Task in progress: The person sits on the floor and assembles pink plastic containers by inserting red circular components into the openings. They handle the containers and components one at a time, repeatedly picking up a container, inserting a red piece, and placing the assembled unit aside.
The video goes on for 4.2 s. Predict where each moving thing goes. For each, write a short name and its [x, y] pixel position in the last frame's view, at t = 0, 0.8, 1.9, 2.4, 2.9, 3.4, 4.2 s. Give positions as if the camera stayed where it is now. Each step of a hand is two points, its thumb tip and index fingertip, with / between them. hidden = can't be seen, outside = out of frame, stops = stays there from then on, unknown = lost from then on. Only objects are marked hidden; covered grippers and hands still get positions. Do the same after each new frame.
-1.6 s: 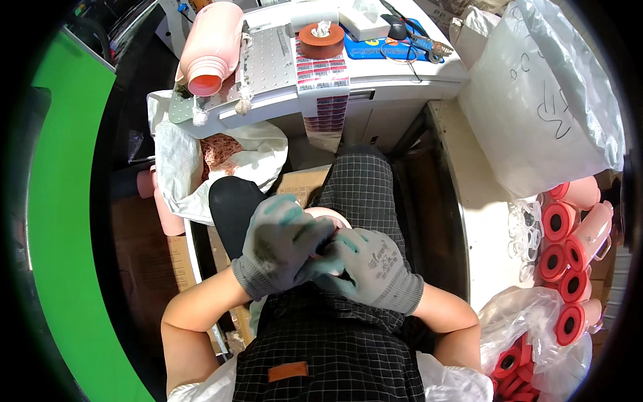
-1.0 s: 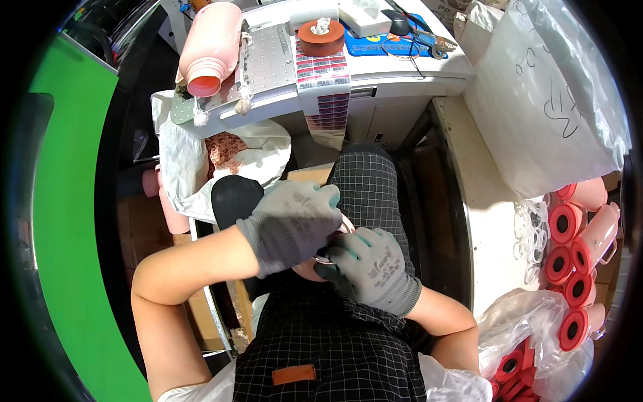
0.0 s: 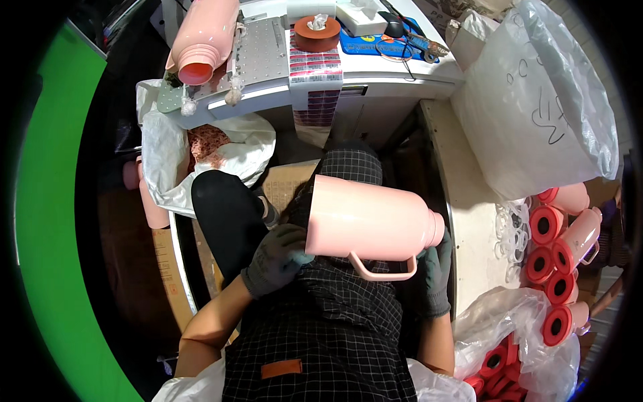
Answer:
pink plastic jug shell: [372, 221] [414, 193] [397, 201] [412, 187] [329, 48] [199, 31] [203, 36]
pink plastic jug shell: [204, 36] [204, 36] [204, 36] [204, 36] [172, 160] [236, 262] [277, 237]
red and white barcode sticker: hidden hidden [368, 176] [404, 154] [277, 17] hidden hidden
left hand: [303, 258]/[311, 247] [309, 142]/[297, 123] [362, 174]/[362, 172] [262, 123]/[245, 101] [209, 219]/[172, 197] [256, 253]/[230, 208] [251, 191]/[259, 161]
right hand: [424, 248]/[434, 223] [423, 252]/[441, 226] [395, 270]/[436, 227] [430, 256]/[448, 208] [345, 113]/[397, 59] [181, 81]/[191, 36] [517, 333]/[524, 335]

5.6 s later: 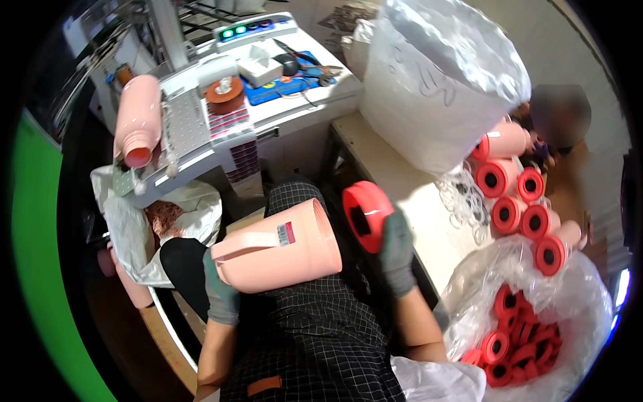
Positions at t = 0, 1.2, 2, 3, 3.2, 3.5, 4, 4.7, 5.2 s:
pink plastic jug shell: [278, 251] [400, 246] hidden hidden hidden [527, 174] stops
pink plastic jug shell: [130, 285] [130, 285] [130, 285] [254, 279] [284, 275] [285, 275] [269, 280] [233, 273] [274, 259]
red round base cap: [367, 216] hidden hidden hidden hidden [520, 189] stops
left hand: [221, 255]/[223, 245] [299, 311]/[282, 275] [153, 297]/[160, 307] [207, 286]/[208, 273] [234, 289]/[235, 279] [246, 277]/[241, 263] [238, 254]/[239, 243] [229, 271]/[225, 258] [227, 272]/[209, 258]
right hand: [382, 221]/[378, 201] [418, 226]/[416, 213] [423, 172]/[418, 169] [294, 280]/[302, 259] [325, 309]/[330, 288] [344, 313]/[338, 310] [332, 328]/[319, 325] [265, 339]/[260, 331] [305, 287]/[306, 268]

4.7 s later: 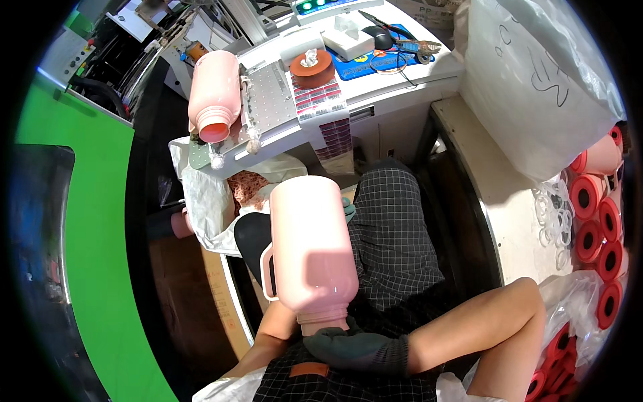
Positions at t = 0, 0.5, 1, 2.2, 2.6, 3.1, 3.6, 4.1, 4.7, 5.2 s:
pink plastic jug shell: [311, 251] [357, 249] [339, 267] [295, 309] [301, 305] [294, 275] [334, 265] [332, 269] [338, 266] [330, 271]
left hand: [308, 250]/[307, 236] [306, 252]/[288, 235] [407, 310]/[424, 258] [212, 314]/[220, 297] [233, 327]/[225, 288] [258, 295]/[226, 236] [329, 266]/[324, 222] [352, 265]/[343, 225] [344, 260]/[333, 238] [326, 250]/[324, 238]
right hand: [325, 330]/[323, 322] [383, 291]/[389, 271] [411, 312]/[414, 304] [341, 283]/[333, 277] [357, 293]/[347, 293] [457, 249]/[458, 240] [556, 234]/[559, 232] [345, 244]/[357, 236] [339, 282]/[344, 265] [327, 276]/[337, 265]

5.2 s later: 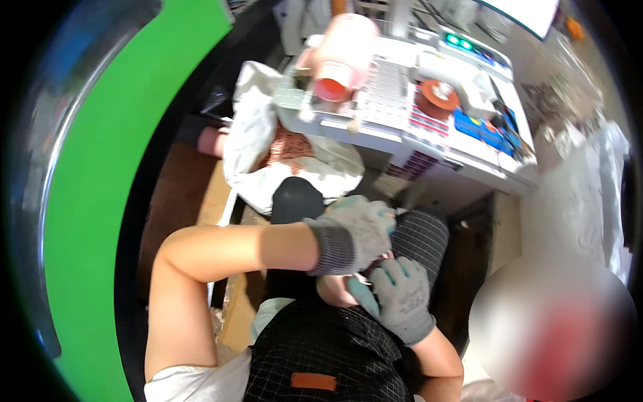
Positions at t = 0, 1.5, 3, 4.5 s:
pink plastic jug shell: [344, 54] [344, 54] [344, 54] [334, 277]
pink plastic jug shell: [350, 276] [457, 275] [492, 246] [347, 54]
left hand: [365, 259]/[369, 247] [391, 203]/[389, 181] [337, 104]/[353, 87] [321, 242]/[345, 207]
right hand: [358, 283]/[373, 279] [423, 327]/[473, 315] [476, 316]/[515, 293] [447, 303]/[478, 293]

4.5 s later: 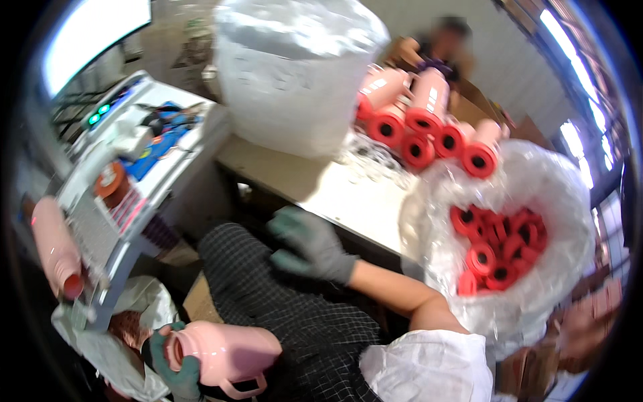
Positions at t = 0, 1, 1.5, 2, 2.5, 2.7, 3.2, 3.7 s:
pink plastic jug shell: [226, 356] [176, 313] [196, 316] [194, 317] [189, 315] [211, 316] [216, 319] [206, 318]
red round base cap: hidden [460, 229] [211, 267] [228, 265] [237, 251] [248, 254] [276, 276] [247, 264]
red and white barcode sticker: hidden [203, 315] [200, 307] [209, 306] [226, 292] [260, 291] [250, 298] [241, 305]
left hand: [189, 359]/[164, 325] [118, 331]/[113, 316] [166, 345]/[169, 337] [167, 349]/[166, 338] [154, 354]/[141, 342] [173, 359]/[150, 344] [145, 342]/[141, 327] [164, 365]/[147, 349]
right hand: [281, 256]/[277, 223] [457, 221]/[459, 212] [228, 291]/[206, 251] [247, 293]/[224, 248] [255, 260]/[233, 238] [251, 241]/[232, 255] [258, 255]/[251, 264] [241, 285]/[235, 252]

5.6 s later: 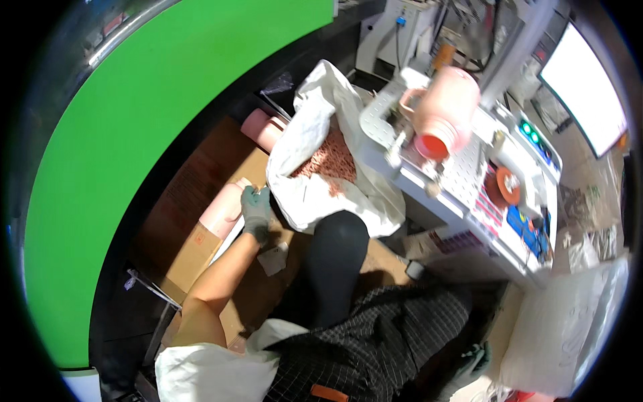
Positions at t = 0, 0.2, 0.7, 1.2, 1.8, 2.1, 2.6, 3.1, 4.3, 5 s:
pink plastic jug shell: [264, 131] [264, 131] [267, 124] [229, 176] [421, 342] [417, 338] [416, 322] [431, 339] [442, 348] [466, 346]
left hand: [267, 190]/[264, 189] [274, 162]/[264, 154] [285, 132]/[289, 135] [216, 178]/[217, 173] [386, 333]/[407, 298] [396, 324]/[416, 314] [403, 360]/[440, 337] [399, 359]/[436, 335] [393, 326]/[422, 300] [416, 341]/[443, 306]
right hand: [476, 354]/[482, 346] [464, 327]/[471, 318] [445, 306]/[453, 297] [437, 308]/[442, 297] [417, 355]/[394, 335] [411, 348]/[373, 335] [399, 365]/[409, 353] [408, 353]/[417, 348] [482, 401]/[483, 401] [475, 384]/[474, 392]

